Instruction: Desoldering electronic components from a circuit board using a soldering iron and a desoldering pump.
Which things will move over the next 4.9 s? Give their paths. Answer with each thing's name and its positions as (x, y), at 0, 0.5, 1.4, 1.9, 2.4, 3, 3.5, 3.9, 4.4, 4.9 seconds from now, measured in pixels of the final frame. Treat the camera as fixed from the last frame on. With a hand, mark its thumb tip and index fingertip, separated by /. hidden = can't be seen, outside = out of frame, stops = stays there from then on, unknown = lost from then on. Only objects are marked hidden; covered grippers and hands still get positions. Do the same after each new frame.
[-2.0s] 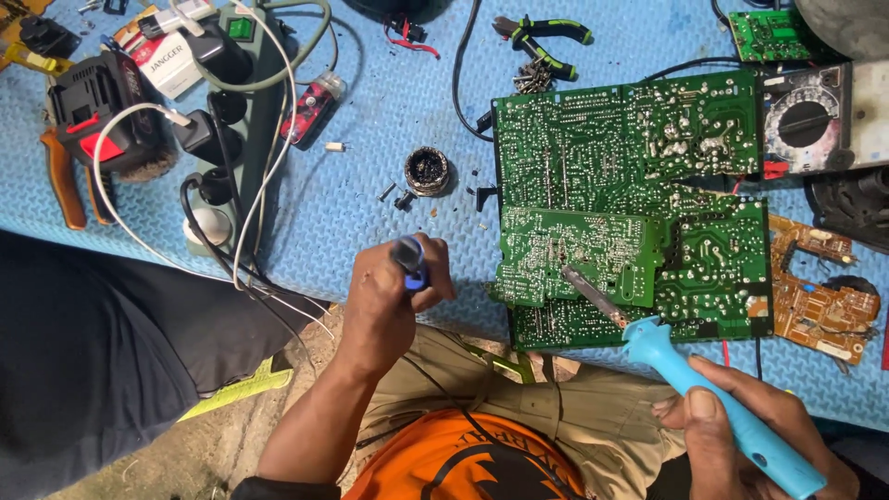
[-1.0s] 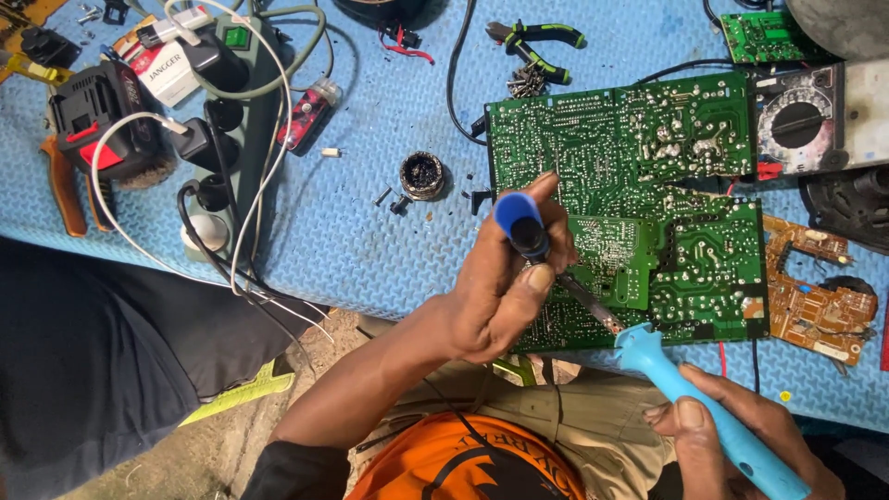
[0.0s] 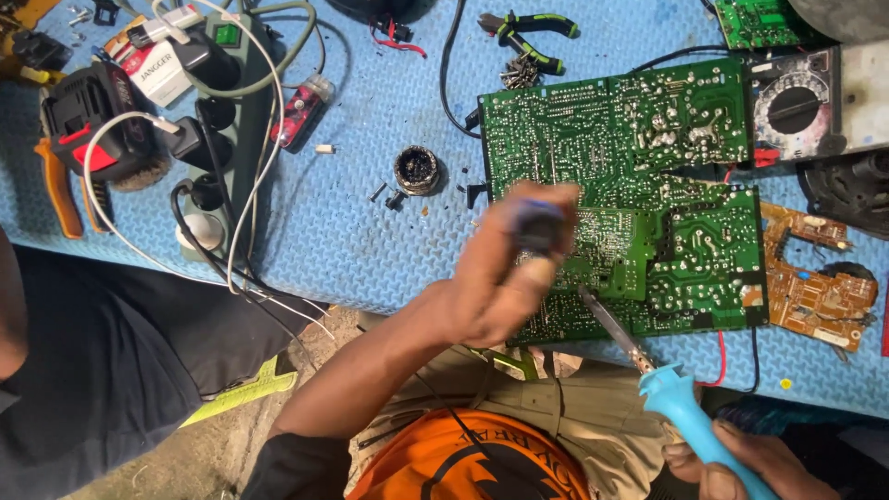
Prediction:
light blue soldering iron: (690, 422) (678, 384) (670, 366) (667, 361) (669, 361) (668, 359) (675, 357) (672, 357) stops
blue and black desoldering pump: (536, 229) (408, 208) (449, 201) (468, 197) (469, 204) (488, 209) (428, 208) (402, 263) (419, 274) (525, 212)
left hand: (543, 267)/(561, 210) (439, 248)/(440, 189) (469, 243)/(471, 199) (478, 235)/(492, 199) (476, 246)/(492, 213) (488, 248)/(509, 227) (445, 248)/(459, 218) (364, 278)/(446, 293) (401, 280)/(462, 301) (541, 257)/(565, 180)
right hand: (715, 481)/(710, 422) (688, 421)/(697, 373) (684, 394)/(695, 352) (687, 380)/(694, 353) (690, 378)/(694, 351) (686, 376)/(689, 347) (686, 368)/(700, 337) (686, 374)/(693, 342) stops

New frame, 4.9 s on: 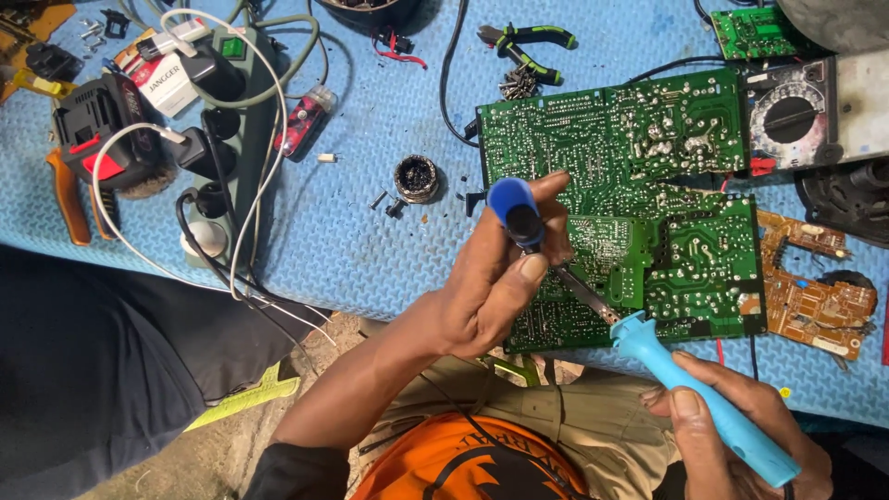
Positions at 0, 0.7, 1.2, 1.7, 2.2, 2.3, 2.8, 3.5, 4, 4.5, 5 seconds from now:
light blue soldering iron: (664, 365) (675, 391) (719, 342) (672, 284) (713, 309) (715, 346) (714, 390) (700, 365) (702, 362) (699, 363) (693, 358)
blue and black desoldering pump: (520, 217) (574, 248) (426, 207) (475, 253) (490, 272) (483, 274) (480, 273) stops
left hand: (535, 261)/(558, 186) (569, 275)/(601, 220) (476, 255)/(472, 203) (489, 291)/(485, 263) (512, 310)/(504, 268) (508, 308)/(500, 271) (507, 309)/(498, 270) (505, 309)/(498, 274) stops
right hand: (677, 381)/(684, 350) (697, 430)/(693, 384) (710, 409)/(719, 384) (630, 313)/(654, 309) (678, 336)/(693, 344) (713, 376)/(693, 363) (738, 433)/(741, 378) (736, 390)/(735, 356) (741, 387)/(735, 351) (737, 387)/(732, 357) (722, 385)/(722, 344)

